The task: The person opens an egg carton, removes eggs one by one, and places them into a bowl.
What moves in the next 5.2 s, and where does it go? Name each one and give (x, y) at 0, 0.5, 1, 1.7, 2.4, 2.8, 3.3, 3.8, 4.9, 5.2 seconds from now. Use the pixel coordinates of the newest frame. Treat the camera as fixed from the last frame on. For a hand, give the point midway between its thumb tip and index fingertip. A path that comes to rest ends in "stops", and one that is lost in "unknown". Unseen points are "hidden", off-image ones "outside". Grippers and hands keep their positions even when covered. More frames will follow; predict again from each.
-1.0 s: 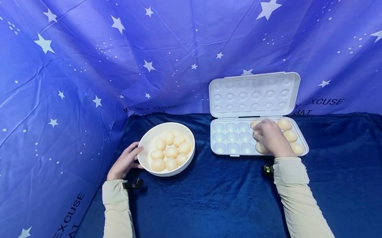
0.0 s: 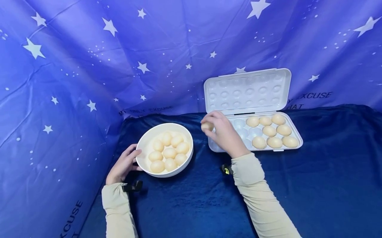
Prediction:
beige egg: (207, 126) (185, 138) (181, 149) (180, 154) stops
right hand: (208, 126) (185, 138) (181, 150) (182, 151) (204, 133) (221, 124) (234, 118) (245, 118) (256, 122) (256, 121)

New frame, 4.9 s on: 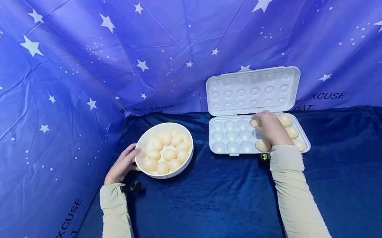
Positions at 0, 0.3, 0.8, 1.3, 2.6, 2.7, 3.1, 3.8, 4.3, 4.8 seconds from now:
beige egg: (255, 122) (255, 122) (256, 122) (253, 119) (212, 125) (205, 126) (179, 134) (169, 143) (170, 147) (171, 147)
right hand: (260, 123) (261, 122) (260, 120) (257, 117) (215, 124) (208, 126) (182, 135) (173, 144) (175, 147) (181, 144)

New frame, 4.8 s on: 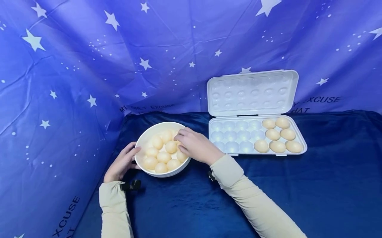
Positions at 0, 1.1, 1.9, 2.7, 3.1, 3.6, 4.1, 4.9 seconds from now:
beige egg: (261, 146) hidden (260, 145) (242, 133) (213, 132) (193, 135) (172, 147) (170, 153)
right hand: (182, 143) (247, 140) (265, 148) (243, 133) (214, 131) (193, 136) (173, 147) (176, 152)

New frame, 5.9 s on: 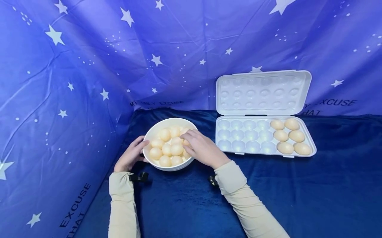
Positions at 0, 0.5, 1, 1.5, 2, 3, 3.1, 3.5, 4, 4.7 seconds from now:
beige egg: (281, 136) (281, 136) (281, 136) (281, 135) (280, 135) (280, 134) (280, 134) (279, 128) (246, 122) (206, 122)
right hand: (188, 142) (216, 135) (245, 127) (264, 127) (281, 130) (283, 135) (283, 134) (281, 127) (249, 121) (207, 123)

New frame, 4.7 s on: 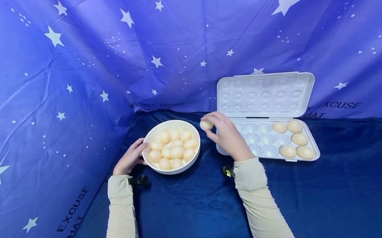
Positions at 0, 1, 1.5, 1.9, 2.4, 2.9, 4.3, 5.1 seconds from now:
beige egg: (207, 124) (182, 140) stops
right hand: (208, 125) (186, 139) (187, 141) (197, 137) (216, 133) (236, 125) (284, 126) (285, 126)

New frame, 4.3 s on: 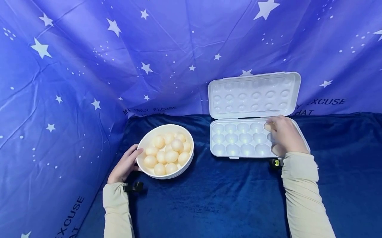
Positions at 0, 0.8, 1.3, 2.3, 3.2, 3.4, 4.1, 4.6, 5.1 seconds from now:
beige egg: (269, 126) (269, 126) (269, 126) (247, 116) (220, 123) (214, 126) (178, 143) (172, 156) (172, 158)
right hand: (274, 125) (275, 125) (274, 123) (252, 113) (224, 122) (217, 125) (180, 145) (172, 160) (175, 159)

